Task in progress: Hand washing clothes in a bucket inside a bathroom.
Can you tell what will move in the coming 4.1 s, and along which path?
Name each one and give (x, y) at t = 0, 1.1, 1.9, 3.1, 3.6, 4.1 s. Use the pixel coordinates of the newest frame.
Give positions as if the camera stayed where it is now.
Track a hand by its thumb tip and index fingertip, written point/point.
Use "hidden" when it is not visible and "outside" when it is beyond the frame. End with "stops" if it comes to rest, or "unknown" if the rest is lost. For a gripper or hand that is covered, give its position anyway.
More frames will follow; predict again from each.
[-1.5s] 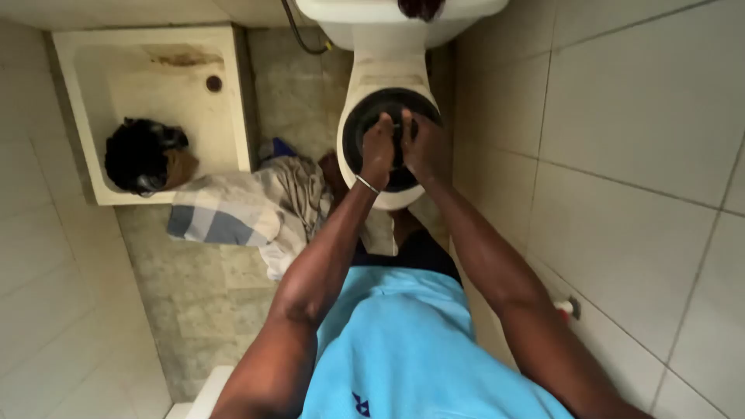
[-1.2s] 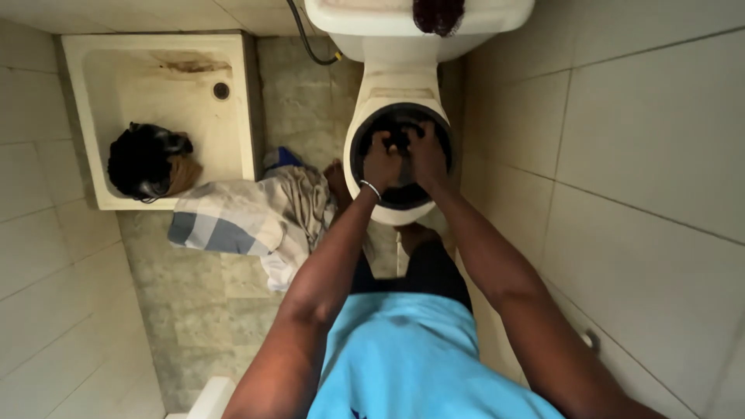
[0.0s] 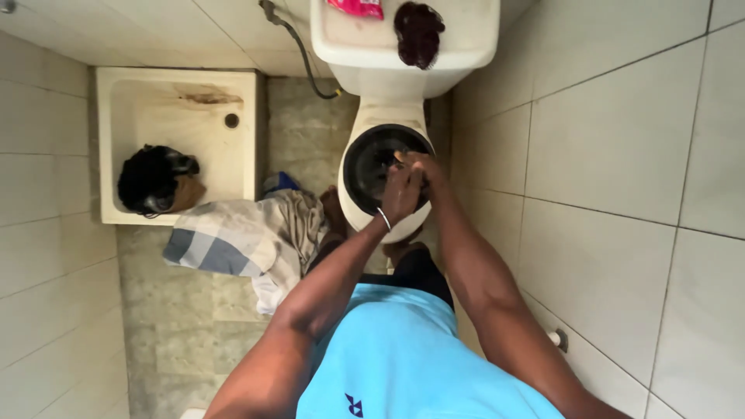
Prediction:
wet black garment: (392, 163) (393, 141) (399, 158) (406, 134) (393, 143) (395, 152)
left hand: (419, 172)/(418, 168) (377, 124)/(395, 133) (399, 127)/(400, 134) (402, 129)/(396, 135) (389, 122)/(397, 122) (397, 119)/(397, 123)
right hand: (404, 148)/(397, 160) (380, 137)/(392, 132) (400, 129)/(407, 142) (398, 134)/(405, 118) (362, 161)/(363, 157) (394, 124)/(400, 144)

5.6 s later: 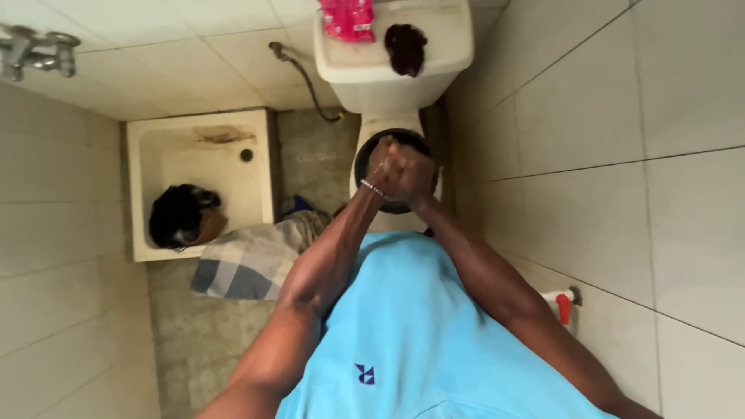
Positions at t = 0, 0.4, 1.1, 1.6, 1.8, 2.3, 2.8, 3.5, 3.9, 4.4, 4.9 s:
wet black garment: (396, 177) (416, 156) (397, 168) (404, 151) (397, 156) (396, 162) (392, 163) (403, 148) (392, 147) (396, 163) (413, 150)
left hand: (393, 132)/(399, 143) (409, 137)/(416, 138) (387, 136)/(397, 144) (396, 128)/(397, 148) (396, 129)/(404, 139) (386, 127)/(394, 137) (402, 137)/(403, 147) (420, 127)/(409, 132) (392, 127)/(394, 137) (387, 124)/(399, 140) (416, 137)/(403, 132)
right hand: (389, 152)/(394, 151) (403, 123)/(396, 127) (390, 132)/(400, 146) (401, 154)/(400, 136) (389, 146)/(392, 147) (398, 134)/(402, 145) (374, 157)/(392, 162) (415, 123)/(415, 120) (374, 149)/(374, 152) (394, 140)/(394, 151) (416, 126)/(409, 125)

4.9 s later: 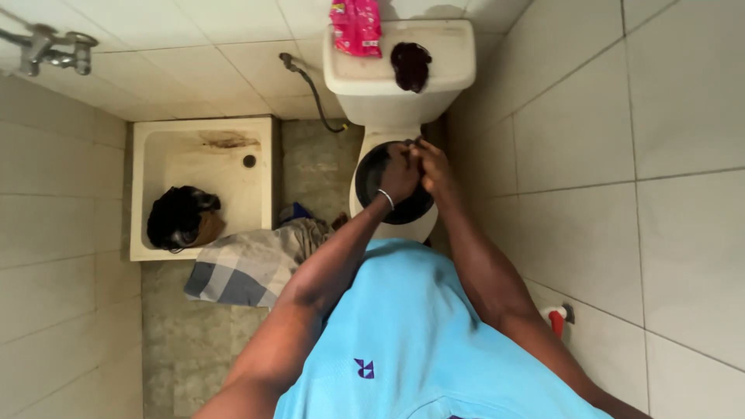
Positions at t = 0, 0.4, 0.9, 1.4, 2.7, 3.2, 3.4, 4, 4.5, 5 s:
wet black garment: (416, 165) (390, 168) (402, 158) (400, 163) (406, 160) (411, 159) (391, 164) (414, 143) (395, 171) (405, 173)
left hand: (419, 152)/(406, 147) (397, 139)/(391, 137) (389, 138)/(399, 152) (386, 123)/(404, 134) (395, 130)/(406, 141) (402, 128)/(410, 135) (400, 132)/(408, 139) (411, 144)/(402, 153) (403, 149)/(399, 153) (408, 141)/(420, 152)
right hand: (419, 142)/(412, 141) (391, 159)/(387, 167) (385, 169)/(390, 181) (416, 133)/(414, 115) (416, 129)/(420, 142) (412, 136)/(409, 136) (388, 152)/(395, 161) (412, 143)/(415, 135) (393, 150)/(400, 170) (409, 129)/(413, 138)

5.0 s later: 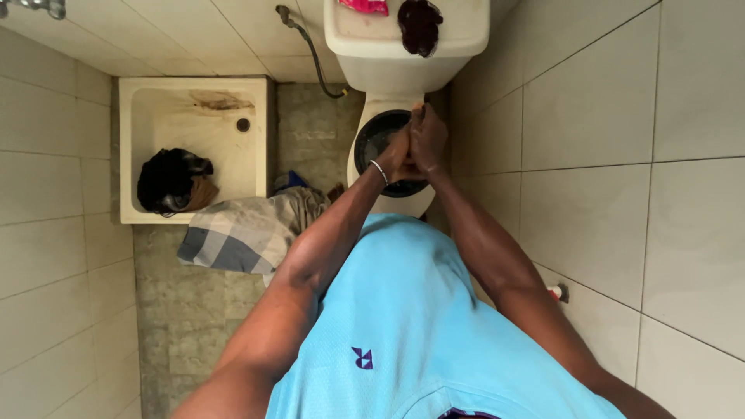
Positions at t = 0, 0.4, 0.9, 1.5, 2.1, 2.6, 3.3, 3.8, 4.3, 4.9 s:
wet black garment: (407, 151) (391, 145) (396, 141) (401, 148) (421, 148) (396, 145) (404, 148) (416, 122) (415, 123) (398, 134)
left hand: (411, 117)/(423, 128) (396, 108)/(411, 119) (386, 109)/(401, 123) (399, 109)/(406, 118) (420, 119)/(423, 123) (397, 134)/(391, 120) (393, 112)/(406, 124) (406, 126)/(404, 88) (399, 107)/(413, 100) (403, 108)/(415, 111)
right hand: (414, 105)/(418, 114) (368, 138)/(384, 142) (389, 120)/(397, 134) (403, 122)/(401, 118) (423, 116)/(411, 113) (387, 150)/(386, 151) (422, 118)/(415, 139) (424, 124)/(424, 114) (425, 130)/(427, 105) (394, 139)/(400, 110)

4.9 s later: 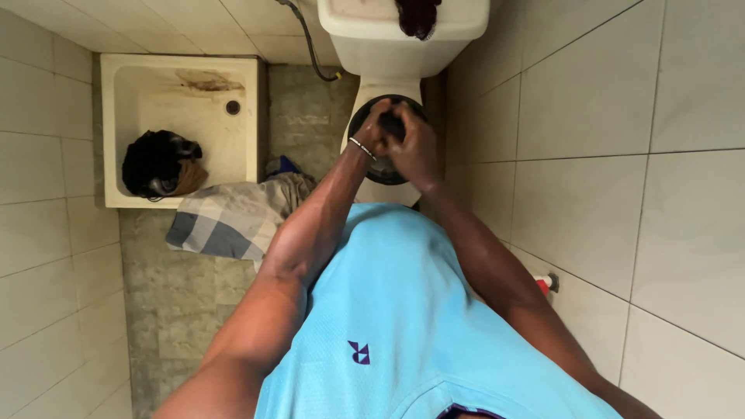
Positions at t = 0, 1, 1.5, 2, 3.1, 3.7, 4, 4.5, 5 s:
wet black garment: (392, 126) (418, 138) (400, 137) (412, 109) (410, 120) (415, 111) (406, 116) (398, 118) (426, 109)
left hand: (397, 98)/(409, 102) (419, 110)/(417, 116) (391, 99)/(404, 115) (405, 104)/(394, 110) (394, 75)/(411, 91) (384, 72)/(392, 88) (384, 66)/(389, 85) (397, 69)/(399, 79) (416, 101)/(422, 85)
right hand: (389, 131)/(396, 101) (417, 107)/(408, 104) (397, 102)/(395, 117) (409, 113)/(412, 96) (409, 111)/(414, 102) (461, 89)/(464, 74) (439, 98)/(462, 67) (411, 120)/(409, 124) (464, 73)/(453, 75)

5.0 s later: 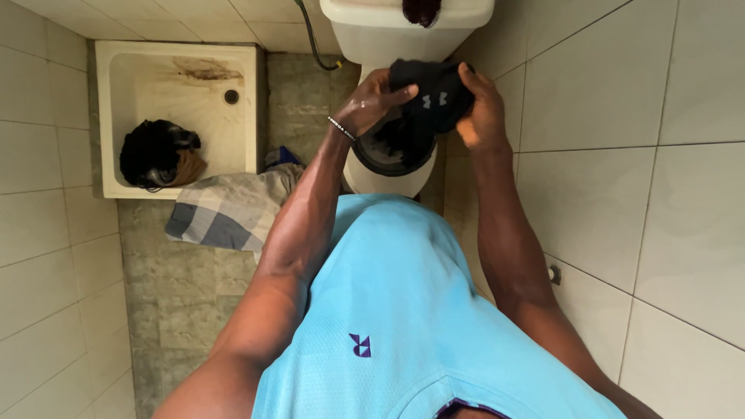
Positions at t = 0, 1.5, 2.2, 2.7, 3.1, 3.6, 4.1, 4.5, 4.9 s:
wet black garment: (426, 102) (406, 114) (425, 103) (422, 106) (402, 115) (410, 108) (404, 133) (400, 140) (406, 129)
left hand: (416, 94)/(422, 78) (398, 80)/(403, 98) (401, 109)/(386, 90) (386, 96)/(368, 89) (380, 100)/(379, 84) (393, 92)/(380, 90) (406, 90)/(417, 96) (401, 93)/(411, 101) (406, 98)/(400, 103)
right hand: (465, 66)/(454, 67) (424, 65)/(424, 84) (490, 43)/(473, 63) (513, 47)/(497, 69) (430, 129)/(438, 133) (447, 73)/(448, 82) (410, 82)/(408, 93) (398, 79)/(403, 100) (426, 81)/(420, 93)

